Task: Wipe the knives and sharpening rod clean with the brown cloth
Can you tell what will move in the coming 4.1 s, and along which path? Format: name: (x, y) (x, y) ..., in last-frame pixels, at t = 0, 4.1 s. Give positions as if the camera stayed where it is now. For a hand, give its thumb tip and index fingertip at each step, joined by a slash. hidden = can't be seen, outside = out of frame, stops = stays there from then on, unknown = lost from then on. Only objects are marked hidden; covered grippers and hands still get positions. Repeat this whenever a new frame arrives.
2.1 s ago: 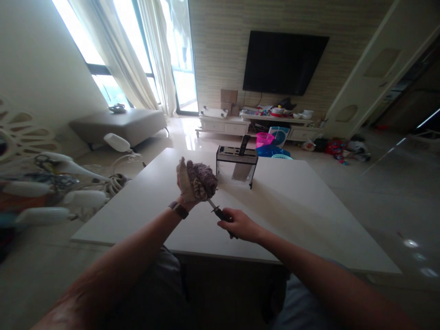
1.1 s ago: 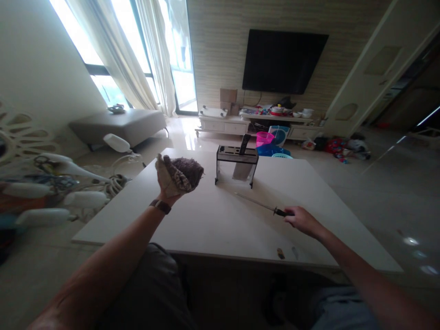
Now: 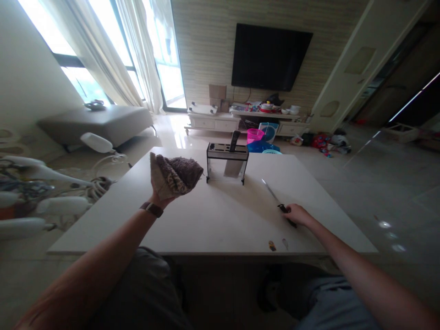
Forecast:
brown cloth: (175, 176) (205, 188)
black-handled steel cleaver: (232, 165) (218, 173)
left hand: (154, 157)/(177, 158) (199, 171)/(214, 172)
right hand: (284, 215)/(284, 214) (229, 202)/(234, 202)

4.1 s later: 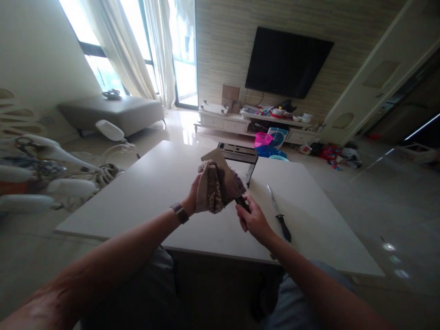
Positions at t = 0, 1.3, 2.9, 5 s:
brown cloth: (212, 187) (208, 182) (200, 173) (184, 166)
black-handled steel cleaver: (225, 174) (228, 172) (226, 173) (212, 189)
left hand: (209, 169)/(223, 173) (209, 167)/(219, 169) (213, 172)/(209, 166) (188, 160)/(189, 155)
right hand: (235, 204)/(240, 205) (239, 198)/(242, 205) (241, 199)/(240, 206) (234, 209)/(237, 216)

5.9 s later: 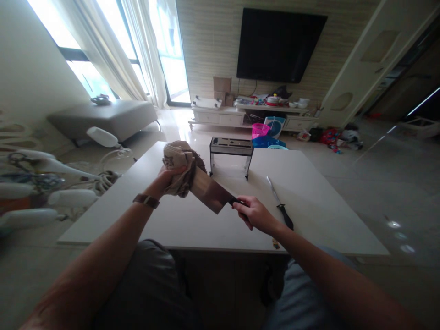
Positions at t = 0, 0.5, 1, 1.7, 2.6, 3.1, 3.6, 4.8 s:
brown cloth: (180, 165) hidden hidden (219, 190) (213, 183) hidden hidden (192, 179)
black-handled steel cleaver: (208, 189) (208, 185) (212, 181) (227, 164) (222, 163) (218, 172) (221, 182) (217, 196)
right hand: (232, 205)/(235, 211) (232, 202)/(235, 209) (234, 199)/(236, 206) (240, 191)/(242, 200) (239, 191)/(240, 199) (236, 195)/(235, 201) (242, 195)/(242, 200) (239, 203)/(240, 209)

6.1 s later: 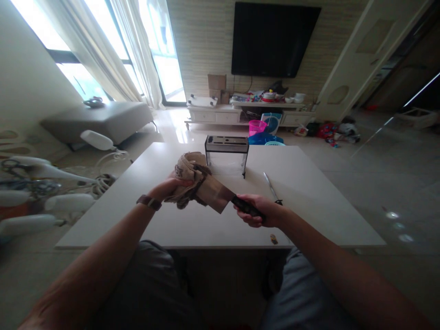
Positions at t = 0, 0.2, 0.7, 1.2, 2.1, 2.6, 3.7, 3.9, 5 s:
brown cloth: (188, 178) (173, 167) (202, 179) (195, 172) (214, 186) hidden (217, 187) (217, 187) (199, 174)
black-handled steel cleaver: (212, 192) (210, 180) (222, 160) (218, 173) (220, 169) (215, 170) (221, 170) (221, 170) (217, 171)
left hand: (194, 182)/(194, 169) (179, 166)/(183, 162) (194, 166)/(206, 166) (196, 164)/(201, 160) (223, 184)/(221, 179) unknown
right hand: (237, 195)/(238, 208) (241, 189)/(240, 205) (233, 195)/(239, 195) (223, 209)/(227, 212) (226, 203)/(230, 211) stops

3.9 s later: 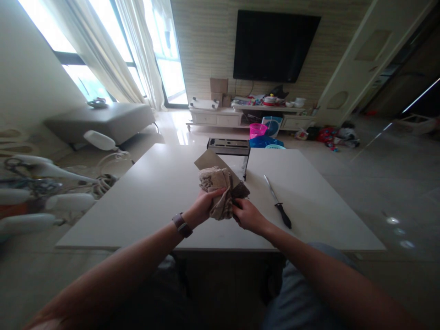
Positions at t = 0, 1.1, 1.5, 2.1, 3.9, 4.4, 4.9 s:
brown cloth: (219, 190) (201, 176) (193, 174) (183, 170) (183, 169) (180, 170) (187, 175)
black-handled steel cleaver: (223, 172) (218, 174) (213, 179) (212, 181) (213, 180) (212, 182) (214, 188)
left hand: (226, 189)/(224, 187) (208, 174)/(207, 170) unknown
right hand: (227, 205)/(230, 213) (227, 205)/(231, 214) (225, 209)/(232, 218) (225, 212)/(231, 219) (224, 210)/(230, 217) (224, 213)/(230, 219) (226, 214)/(231, 221)

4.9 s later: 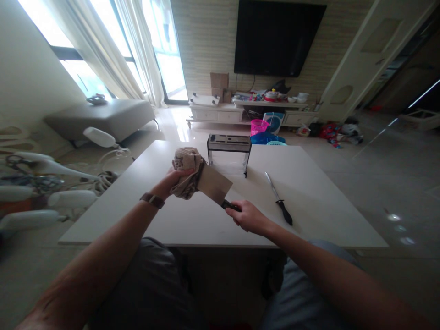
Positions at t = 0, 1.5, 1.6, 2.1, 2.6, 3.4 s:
brown cloth: (187, 171) (186, 170) (188, 173) (196, 179) (196, 176) (192, 173)
black-handled steel cleaver: (214, 184) (214, 183) (216, 185) (220, 191) (220, 188) (220, 168)
left hand: (195, 171)/(194, 161) (194, 171)/(190, 159) (195, 173)/(191, 161) (204, 182)/(202, 172) (205, 180)/(203, 168) (197, 169)/(198, 162)
right hand: (226, 210)/(231, 217) (230, 208)/(233, 213) (233, 208)/(236, 212) (236, 213)/(243, 217) (239, 209)/(240, 211) (234, 197)/(239, 204)

